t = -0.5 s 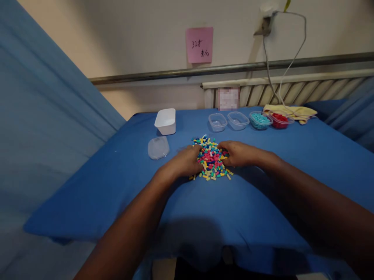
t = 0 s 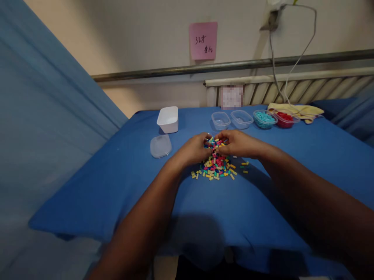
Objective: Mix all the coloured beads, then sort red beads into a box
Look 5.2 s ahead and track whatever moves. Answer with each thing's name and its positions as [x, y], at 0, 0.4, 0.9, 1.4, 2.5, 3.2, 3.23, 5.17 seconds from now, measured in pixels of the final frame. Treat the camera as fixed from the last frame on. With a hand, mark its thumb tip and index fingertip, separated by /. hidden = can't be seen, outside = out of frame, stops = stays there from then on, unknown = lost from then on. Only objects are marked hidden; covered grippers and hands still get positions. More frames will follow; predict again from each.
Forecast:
pile of mixed coloured beads: [214, 156] [215, 161] [215, 162] [214, 164] [215, 157] [212, 159] [212, 159] [217, 165]
left hand: [210, 152]/[211, 140] [196, 151]/[203, 145] [197, 149]/[200, 143] [210, 160]/[218, 149] [211, 152]/[213, 142] [203, 146]/[199, 138] [204, 146]/[199, 137] [274, 196]/[319, 175]
right hand: [216, 152]/[213, 144] [206, 144]/[201, 138] [199, 146]/[199, 146] [220, 160]/[210, 159] [215, 149]/[210, 142] [225, 158]/[221, 164] [226, 158]/[222, 164] [266, 118]/[267, 118]

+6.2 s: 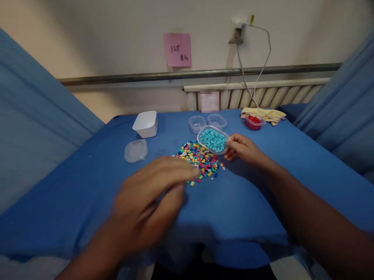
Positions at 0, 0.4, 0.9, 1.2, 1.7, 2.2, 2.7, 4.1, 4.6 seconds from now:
pile of mixed coloured beads: [199, 159] [199, 159] [199, 159] [199, 159] [199, 159] [199, 159] [199, 159] [186, 167] [187, 166]
clear plastic tub for turquoise beads: [213, 141] [204, 149] [187, 156] [192, 151] [197, 140] [185, 150] [223, 124] [236, 125] [236, 125]
right hand: [225, 144]/[229, 146] [213, 152]/[219, 156] [198, 161]/[204, 166] [201, 157]/[207, 160] [205, 150]/[209, 152] [198, 159]/[202, 161] [226, 133]/[230, 137] [203, 177]/[199, 159] [202, 169]/[194, 158]

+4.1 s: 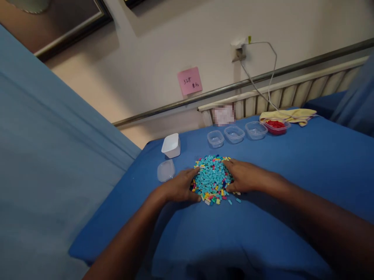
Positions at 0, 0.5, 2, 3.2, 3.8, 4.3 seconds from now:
pile of mixed coloured beads: [211, 180] [212, 179] [216, 181] [217, 186] [216, 176] [218, 175]
left hand: [198, 201]/[199, 169] [204, 186]/[207, 161] [207, 176]/[218, 157] [206, 181]/[215, 165] [219, 195]/[207, 170] [218, 178]/[211, 166]
right hand: [229, 189]/[223, 170] [228, 181]/[218, 170] [228, 181]/[209, 163] [221, 181]/[209, 175] [227, 192]/[219, 174] [221, 179]/[215, 172]

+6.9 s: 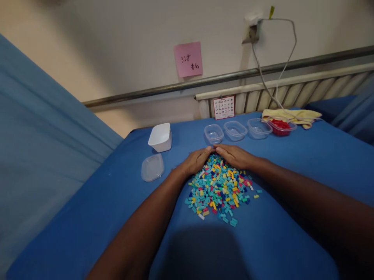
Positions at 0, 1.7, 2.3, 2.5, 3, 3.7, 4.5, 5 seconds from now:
pile of mixed coloured beads: [219, 186] [229, 192] [221, 186] [214, 186] [222, 203] stops
clear plastic tub for red beads: [281, 128] [306, 131] [243, 150] [228, 154] [227, 165] [213, 173] [274, 115] [284, 127]
left hand: [212, 148]/[221, 151] [232, 189]/[232, 168] [246, 210]/[236, 178] [254, 214]/[245, 180] [217, 205]/[220, 190] [193, 171]/[201, 161] [211, 186]/[216, 168] [218, 199]/[229, 187]
right hand: [218, 150]/[212, 148] [320, 127]/[320, 132] [257, 147]/[261, 152] [242, 150]/[246, 153] [238, 161]/[242, 163] [228, 183]/[229, 186] [294, 127]/[296, 129] [293, 124]/[295, 130]

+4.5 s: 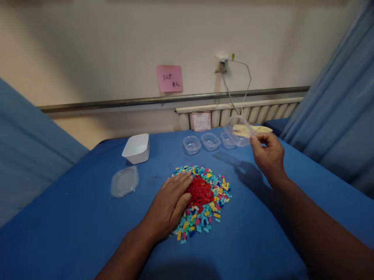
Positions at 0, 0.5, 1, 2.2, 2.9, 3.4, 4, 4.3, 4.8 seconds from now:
pile of mixed coloured beads: [200, 198] [200, 198] [200, 198] [203, 206] [194, 203] [195, 202] [193, 211] [196, 206] [195, 199]
clear plastic tub for red beads: [240, 131] [250, 141] hidden [250, 142] stops
left hand: [189, 195]/[194, 178] [195, 208]/[205, 195] [205, 218]/[204, 190] [209, 193]/[205, 175] [166, 229]/[177, 189] [174, 197]/[178, 187] [178, 205]/[182, 186] [178, 259]/[170, 206] [188, 221]/[183, 200]

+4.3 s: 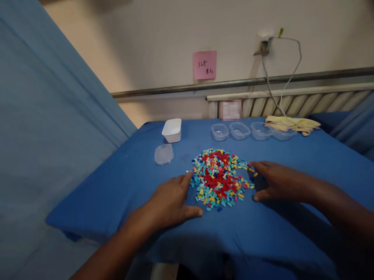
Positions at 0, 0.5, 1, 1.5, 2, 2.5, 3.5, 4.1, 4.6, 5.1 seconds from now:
pile of mixed coloured beads: [219, 179] [218, 173] [219, 171] [215, 178] [214, 176] [217, 177] [218, 177] [217, 169] stops
left hand: [201, 211]/[196, 174] [210, 189]/[207, 173] [211, 167]/[213, 160] [201, 166]/[207, 163] [199, 168]/[205, 169] [211, 165]/[210, 146] [208, 165]/[213, 159] [237, 226]/[242, 195] [215, 183]/[211, 158] [213, 164]/[214, 148]
right hand: [254, 196]/[245, 169] [230, 185]/[226, 172] [224, 168]/[220, 161] [217, 165]/[208, 164] [231, 176]/[229, 182] [226, 165]/[221, 148] [222, 166]/[214, 159] [255, 195]/[238, 169] [231, 176]/[222, 161] [223, 164]/[215, 152]

